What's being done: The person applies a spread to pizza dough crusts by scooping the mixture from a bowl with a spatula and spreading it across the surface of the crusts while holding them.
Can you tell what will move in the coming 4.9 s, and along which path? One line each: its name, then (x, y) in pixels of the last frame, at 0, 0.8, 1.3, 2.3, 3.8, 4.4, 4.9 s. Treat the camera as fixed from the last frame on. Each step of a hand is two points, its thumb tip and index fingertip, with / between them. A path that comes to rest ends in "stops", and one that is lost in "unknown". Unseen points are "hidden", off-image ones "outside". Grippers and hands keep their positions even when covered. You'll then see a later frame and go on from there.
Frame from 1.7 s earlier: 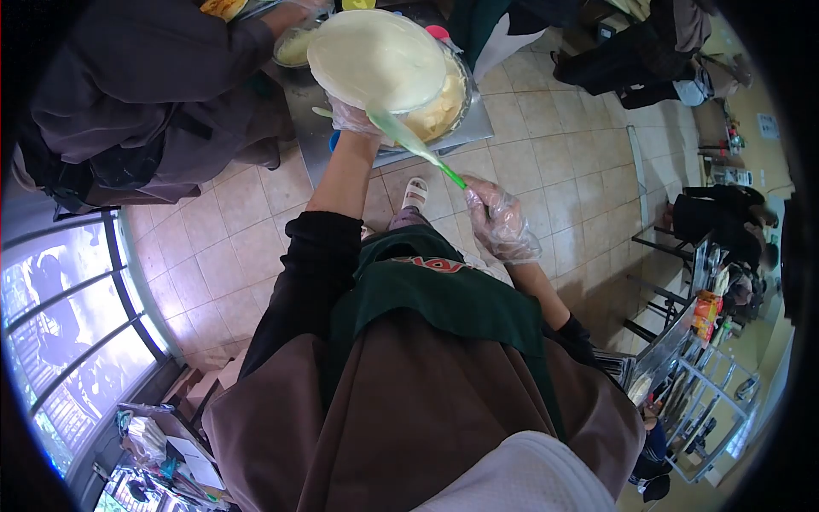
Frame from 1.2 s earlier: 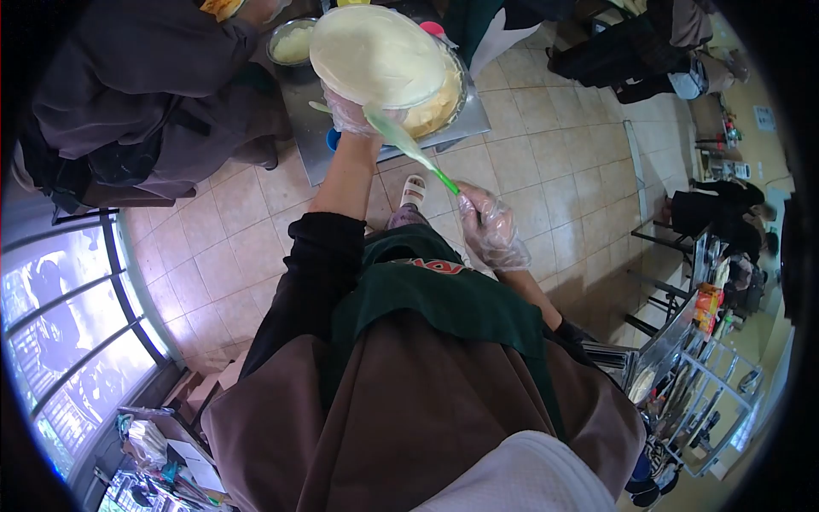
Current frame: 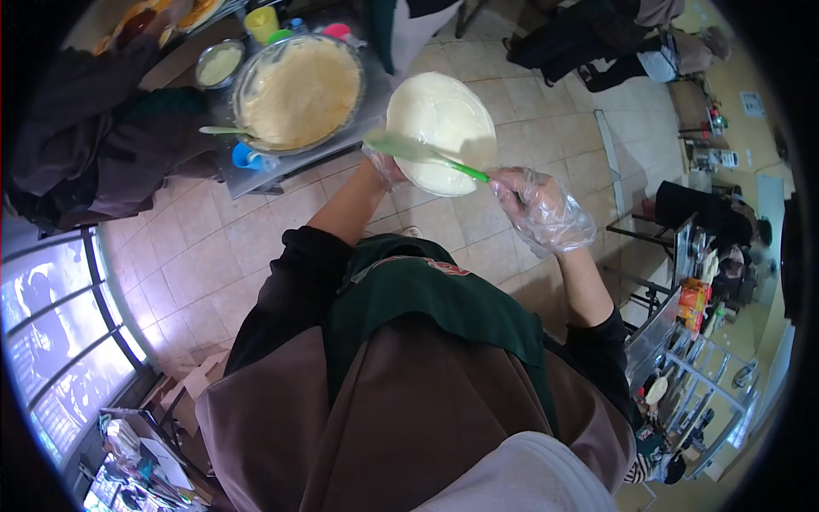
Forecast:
green spatula: (425, 155) (606, 121) (593, 30) outside outside outside outside
round pizza crust with white spread: (440, 133) (536, 61) (567, 41) outside stops
right hand: (500, 184)/(495, 175) (633, 164)/(629, 161) (616, 61)/(612, 59) outside outside outside outside

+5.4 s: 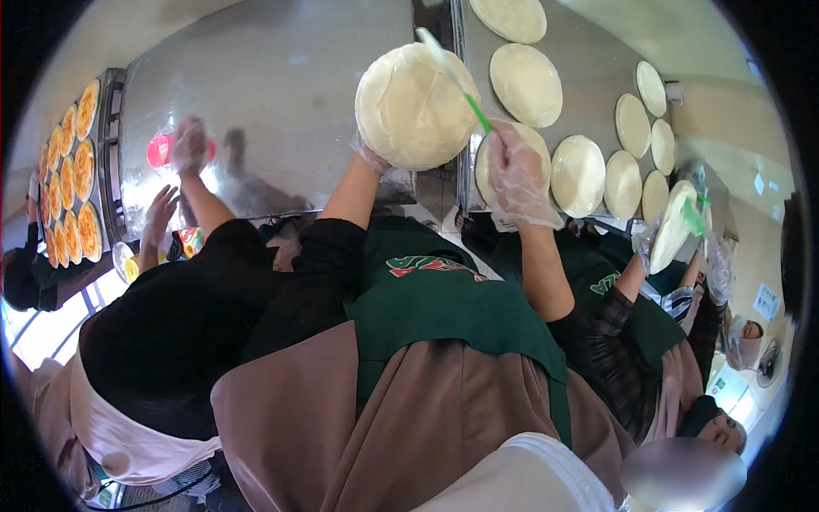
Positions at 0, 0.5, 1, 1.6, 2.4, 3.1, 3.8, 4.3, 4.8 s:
green spatula: (454, 81) (438, 125) (541, 90) (460, 145) (516, 108) (502, 132) (537, 139) (499, 140) (531, 86)
round pizza crust with white spread: (398, 108) (446, 114) (457, 114) (465, 131) (428, 49) (448, 35) (456, 35) (467, 43) (507, 90)
right hand: (492, 137)/(489, 128) (505, 167)/(497, 152) (576, 137)/(573, 133) (536, 165)/(529, 153) (553, 172)/(551, 159) (536, 195)/(536, 182) (546, 199)/(546, 184) (535, 205)/(533, 190) (566, 151)/(564, 141)

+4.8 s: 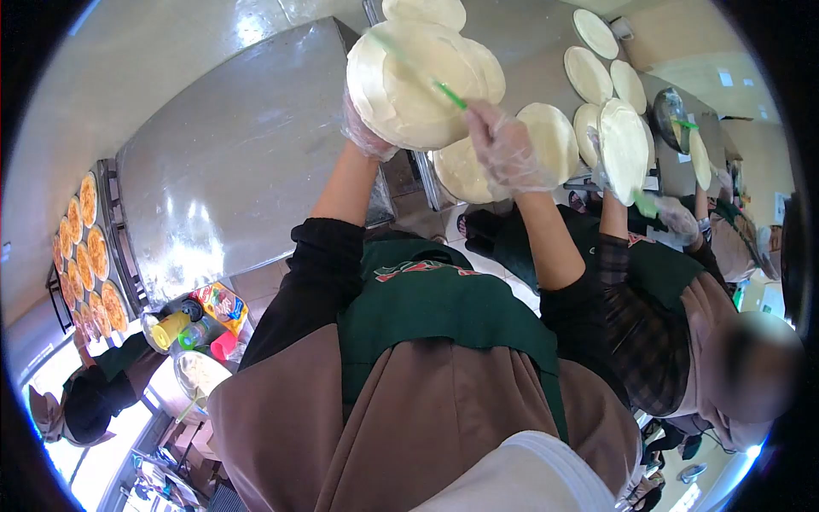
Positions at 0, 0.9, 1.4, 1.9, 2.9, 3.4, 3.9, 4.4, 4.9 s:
green spatula: (420, 72) (438, 115) (423, 146) (473, 112) (513, 105) (524, 112) (495, 120) (523, 126) (497, 125)
round pizza crust with white spread: (416, 84) (409, 82) (403, 73) (405, 57) (412, 40) (421, 36) (415, 40) (423, 44) (422, 38)
left hand: (363, 73)/(383, 53) (357, 72)/(382, 52) (348, 66)/(379, 42) (388, 71)/(389, 32) (430, 67)/(388, 7) (382, 35)/(411, 9) (394, 49)/(399, 21) (430, 62)/(409, 32) (440, 64)/(406, 32)
right hand: (477, 115)/(473, 107) (493, 159)/(489, 145) (487, 184)/(482, 172) (504, 166)/(502, 157) (549, 157)/(546, 155) (561, 163)/(559, 161) (537, 167)/(538, 168) (560, 173)/(557, 171) (540, 173)/(539, 172)

